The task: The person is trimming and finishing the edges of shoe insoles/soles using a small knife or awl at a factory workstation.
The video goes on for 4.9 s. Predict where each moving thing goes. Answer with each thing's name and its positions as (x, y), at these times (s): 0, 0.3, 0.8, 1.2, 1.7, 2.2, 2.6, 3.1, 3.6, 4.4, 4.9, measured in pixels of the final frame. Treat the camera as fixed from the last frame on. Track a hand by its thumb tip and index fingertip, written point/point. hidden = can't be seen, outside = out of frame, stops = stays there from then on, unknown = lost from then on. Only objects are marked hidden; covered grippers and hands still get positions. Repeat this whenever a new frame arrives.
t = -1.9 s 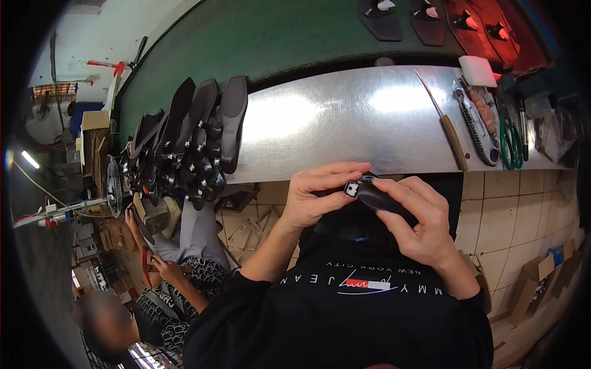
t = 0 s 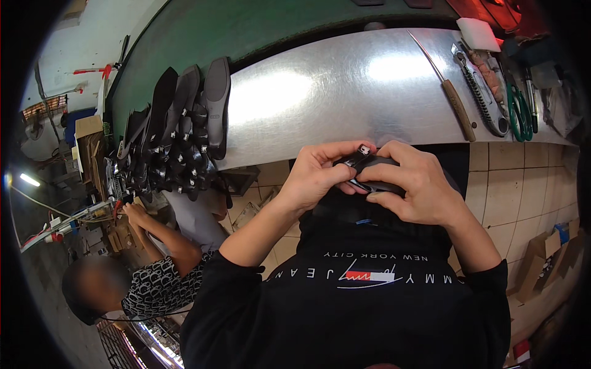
black shoe sole with heel: (374, 173) (374, 172) (373, 170) (367, 173) (363, 178) (361, 181) (360, 179) (358, 111) (361, 77) (393, 106) (392, 117)
wooden-handled awl: (448, 89) (448, 89) (448, 89) (448, 89) (448, 89) (448, 89) (448, 89) (448, 89) (414, 124) (365, 172) (371, 161)
left hand: (351, 172)/(368, 147) (350, 169)/(365, 143) (346, 167)/(363, 142) (343, 147)/(353, 127) (348, 156)/(363, 156) (352, 166)/(361, 166) (356, 167)/(357, 162) (279, 128)/(279, 115) (306, 120)/(321, 117) (299, 109)/(340, 121) (263, 119)/(333, 128)
right hand: (378, 195)/(372, 176) (377, 193)/(375, 178) (376, 187)/(375, 177) (377, 182)/(377, 170) (377, 180)/(385, 177) (373, 178)/(384, 179) (370, 176)/(381, 168) (426, 100)/(428, 70) (409, 144)/(397, 116) (366, 174)/(362, 133) (373, 165)/(359, 152)

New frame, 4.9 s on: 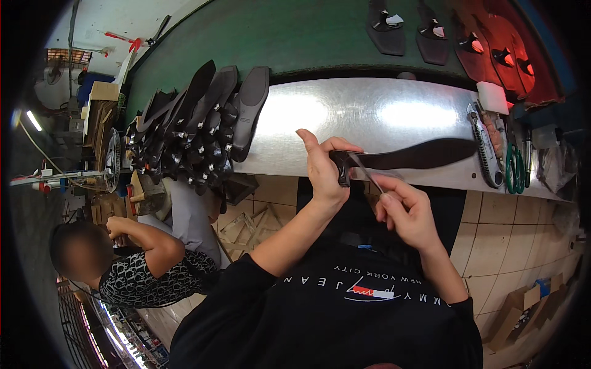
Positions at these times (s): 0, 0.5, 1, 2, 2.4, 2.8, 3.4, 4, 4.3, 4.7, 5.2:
black shoe sole with heel: (408, 157) (413, 125) (323, 98) (361, 116) (331, 116) (329, 111) (282, 90) (234, 100) stops
wooden-handled awl: (382, 192) (365, 210) (375, 186) (396, 187) (396, 194) (391, 189) (434, 172) (449, 110) (434, 110) (448, 123) (453, 129)
black square-toed shoe sole: (387, 32) (387, 32) (387, 32) (387, 32) (387, 32) (387, 32) (387, 32) (387, 32) (387, 32) (387, 24) (495, 150)
glossy black shoe heel: (387, 21) (387, 21) (387, 21) (387, 21) (387, 21) (387, 21) (387, 21) (387, 21) (387, 21) (386, 15) (466, 130)
left hand: (297, 134)/(355, 157) (309, 121)/(353, 148) (330, 130)/(348, 162) (348, 133)/(378, 133) (367, 150)/(371, 126) (375, 167)/(373, 135) (294, 123)/(306, 111) (304, 52)/(289, 35) (363, 25)/(356, 19) (362, 21)/(355, 11) (378, 113)/(378, 105)
right hand: (384, 195)/(373, 182) (367, 217)/(364, 210) (379, 190)/(383, 192) (395, 181)/(386, 151) (396, 186)/(391, 151) (392, 187)/(381, 162) (436, 165)/(417, 143) (454, 127)/(452, 100) (436, 128)/(432, 104) (443, 133)/(443, 107) (432, 148)/(436, 128)

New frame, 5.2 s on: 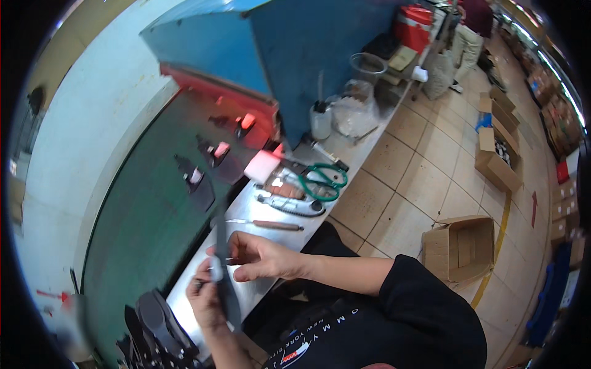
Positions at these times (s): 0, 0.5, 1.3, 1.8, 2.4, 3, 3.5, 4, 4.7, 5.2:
black square-toed shoe sole: (224, 268) (264, 277) (251, 299) (256, 298) (259, 303) (265, 298) (264, 297) (263, 297) (260, 308) (264, 310)
glossy black shoe heel: (211, 272) (229, 299) (226, 305) (229, 306) (238, 308) (246, 302) (246, 301) (243, 300) (246, 312) (250, 313)
left hand: (207, 278)/(206, 272) (242, 296)/(232, 279) (247, 307)/(236, 292) (249, 307)/(239, 291) (252, 312)/(247, 297) (255, 307)/(249, 284) (259, 304)/(252, 282) (255, 300)/(250, 282) (250, 305)/(258, 291) (260, 304)/(265, 297)
right hand: (235, 273)/(233, 255) (278, 291)/(273, 264) (278, 301)/(255, 284) (278, 300)/(253, 285) (275, 305)/(253, 292) (276, 299)/(262, 290) (283, 301)/(269, 297) (277, 304)/(269, 299) (274, 302)/(275, 295) (273, 302)/(275, 298)

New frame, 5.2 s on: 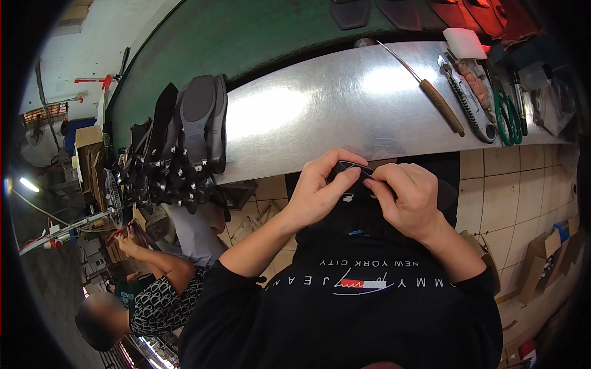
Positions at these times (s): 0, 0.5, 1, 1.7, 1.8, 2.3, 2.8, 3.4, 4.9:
wooden-handled awl: (426, 88) (426, 88) (418, 71) (349, 162) (350, 159) (337, 166) (385, 155) (351, 175) (370, 128)
black square-toed shoe sole: (361, 184) (364, 184) (299, 90) (346, 65) (345, 64) (378, 98) (406, 104) (328, 43) (316, 85)
glossy black shoe heel: (346, 177) (337, 178) (263, 149) (313, 145) (317, 145) (310, 141) (323, 139) (336, 148) (291, 156)
left hand: (352, 170)/(362, 165) (350, 174)/(351, 169) (253, 130)/(257, 117) (305, 109)/(327, 112) (309, 109)/(329, 115) (295, 108)/(314, 115) (265, 115)/(334, 122) (293, 92)/(336, 114) (272, 114)/(287, 113)
right hand: (373, 181)/(383, 181) (367, 180)/(377, 173) (410, 84)/(414, 61) (356, 167)/(349, 117) (355, 163)/(350, 120) (348, 169)/(342, 134) (387, 157)/(374, 155) (360, 180)/(359, 179) (363, 134)/(352, 115)

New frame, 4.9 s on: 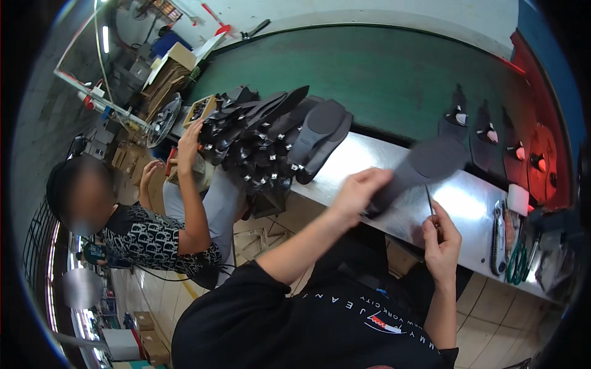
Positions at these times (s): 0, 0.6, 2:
wooden-handled awl: (435, 221) (474, 215) (472, 218)
black square-toed shoe sole: (417, 172) (325, 124) (325, 124)
left hand: (383, 171)/(388, 177) (316, 151)/(304, 128) (437, 109)/(434, 105)
right hand: (429, 223)/(429, 206) (472, 218)/(474, 203) (442, 219)/(447, 210)

